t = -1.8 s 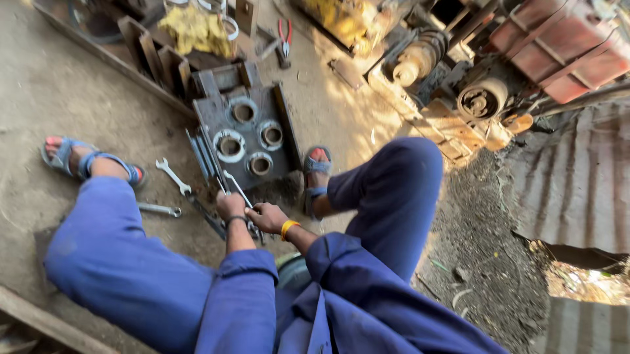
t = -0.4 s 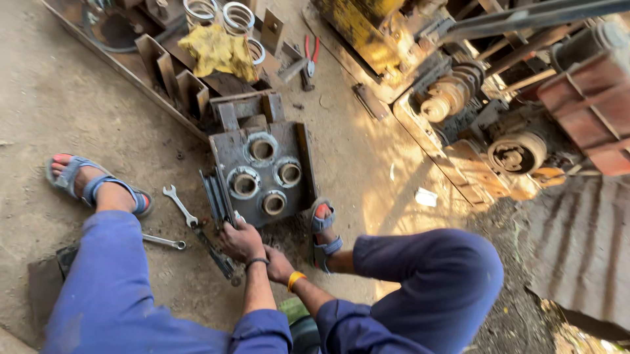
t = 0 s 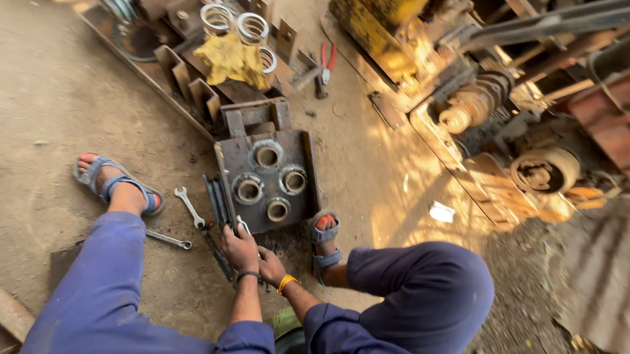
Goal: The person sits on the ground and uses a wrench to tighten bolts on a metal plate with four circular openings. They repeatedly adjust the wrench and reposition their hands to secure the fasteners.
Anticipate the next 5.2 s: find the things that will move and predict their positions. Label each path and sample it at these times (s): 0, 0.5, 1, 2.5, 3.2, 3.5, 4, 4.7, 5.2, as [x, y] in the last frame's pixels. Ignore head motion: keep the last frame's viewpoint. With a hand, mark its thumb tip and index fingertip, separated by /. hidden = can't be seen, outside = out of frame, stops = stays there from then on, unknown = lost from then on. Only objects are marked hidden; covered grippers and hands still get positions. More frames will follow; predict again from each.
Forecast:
silver combination wrench: [248, 234] [250, 244] [252, 239] [252, 240] [253, 240] [257, 237] [268, 238] [257, 241] [256, 241]
left hand: [240, 226]/[228, 225] [243, 232]/[235, 239] [245, 230]/[239, 238] stops
right hand: [248, 253]/[247, 247] [251, 259]/[252, 260] [257, 253]/[254, 232] [265, 237]/[256, 253] [269, 233]/[258, 253] [272, 234]/[261, 253] [272, 235]/[265, 253] [262, 243]/[259, 254] [262, 242]/[258, 254]

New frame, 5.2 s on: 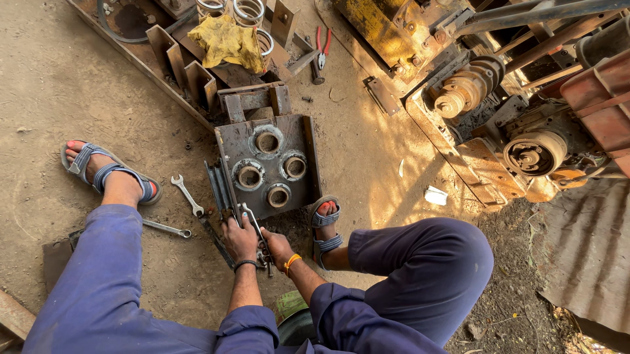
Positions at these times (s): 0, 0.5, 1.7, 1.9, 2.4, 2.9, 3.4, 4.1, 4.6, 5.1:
right hand: [262, 228]/[259, 239] [262, 228]/[259, 240] [262, 224]/[258, 237] [261, 224]/[258, 236] [258, 224]/[254, 235] [250, 223]/[246, 220] [251, 215]/[245, 223] [258, 218]/[249, 202] [248, 222]/[243, 201] [253, 225]/[246, 201]

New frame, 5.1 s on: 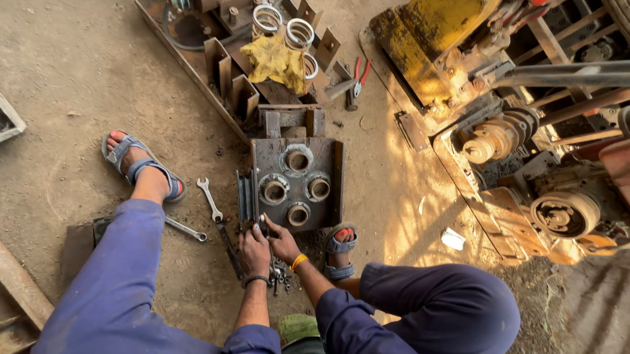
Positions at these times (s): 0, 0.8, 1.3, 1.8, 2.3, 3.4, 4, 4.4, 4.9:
left hand: [256, 226]/[255, 232] [256, 226]/[256, 234] [249, 236]/[243, 222] [247, 225]/[244, 220] [248, 230]/[246, 230] [254, 229]/[251, 236] [256, 223]/[253, 231] [263, 224]/[261, 234] [261, 224]/[261, 233]
right hand: [267, 237]/[264, 212] [269, 242]/[260, 248] [262, 246]/[260, 252] [259, 244]/[260, 251] [261, 245]/[260, 254] [266, 242]/[260, 254] [256, 257]/[260, 254] [258, 263]/[269, 255] [257, 265]/[269, 254]

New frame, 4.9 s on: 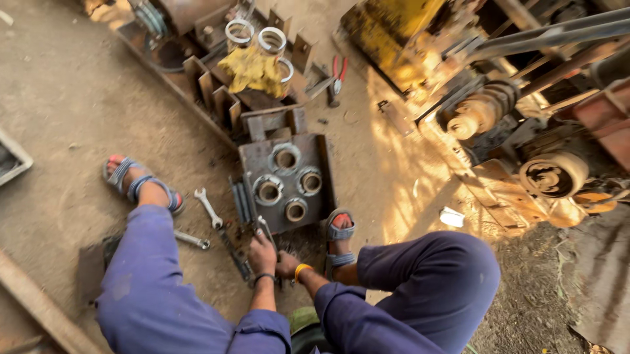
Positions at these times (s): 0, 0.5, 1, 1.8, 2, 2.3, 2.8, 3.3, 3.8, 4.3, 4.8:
left hand: [261, 226]/[263, 235] [267, 223]/[268, 234] [249, 232]/[261, 248] [258, 234]/[259, 243] [254, 234]/[261, 245] [248, 241]/[261, 253] [263, 231]/[265, 247] [267, 231]/[258, 229] [273, 228]/[264, 241] [265, 229]/[267, 250] [267, 229]/[269, 255]
right hand: [262, 265]/[273, 254] [258, 267]/[266, 257] [267, 249]/[275, 259] [274, 240]/[272, 262] [274, 238]/[274, 259] [272, 239]/[271, 245] [278, 231]/[266, 238] [269, 220]/[261, 220] [274, 223]/[265, 235] [270, 239]/[270, 258] [272, 238]/[271, 263]

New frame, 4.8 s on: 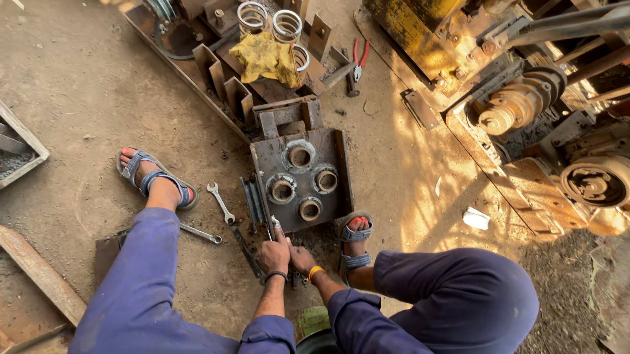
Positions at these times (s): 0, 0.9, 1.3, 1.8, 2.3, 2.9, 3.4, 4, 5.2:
left hand: [279, 225]/[280, 251] [282, 231]/[268, 229] [268, 233]/[260, 221] [265, 226]/[262, 221] [267, 226]/[267, 229] [276, 222]/[268, 233] [275, 225]/[267, 237] [277, 224]/[270, 237] [271, 232]/[263, 224]
right hand: [284, 235]/[282, 259] [278, 244]/[276, 251] [282, 234]/[285, 248] [282, 234]/[286, 247] [282, 234]/[284, 249] [279, 232]/[282, 247] [280, 234]/[279, 252] [284, 236]/[287, 246] [295, 236]/[298, 235]

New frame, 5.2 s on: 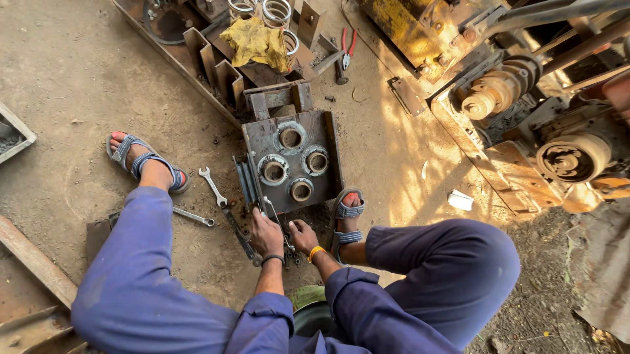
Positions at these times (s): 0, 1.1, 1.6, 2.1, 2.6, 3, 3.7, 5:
left hand: [263, 215]/[256, 207] [260, 217]/[253, 210] [256, 214]/[258, 222] [250, 212]/[259, 228] [255, 212]/[251, 210] [257, 214]/[255, 215] [258, 212]/[256, 223] [263, 214]/[268, 232]
right hand: [287, 219]/[290, 219] [275, 217]/[272, 231] [273, 218]/[270, 234] [272, 217]/[272, 236] [273, 218]/[272, 236] [272, 217]/[270, 240] [271, 219]/[269, 241] [277, 214]/[284, 239]

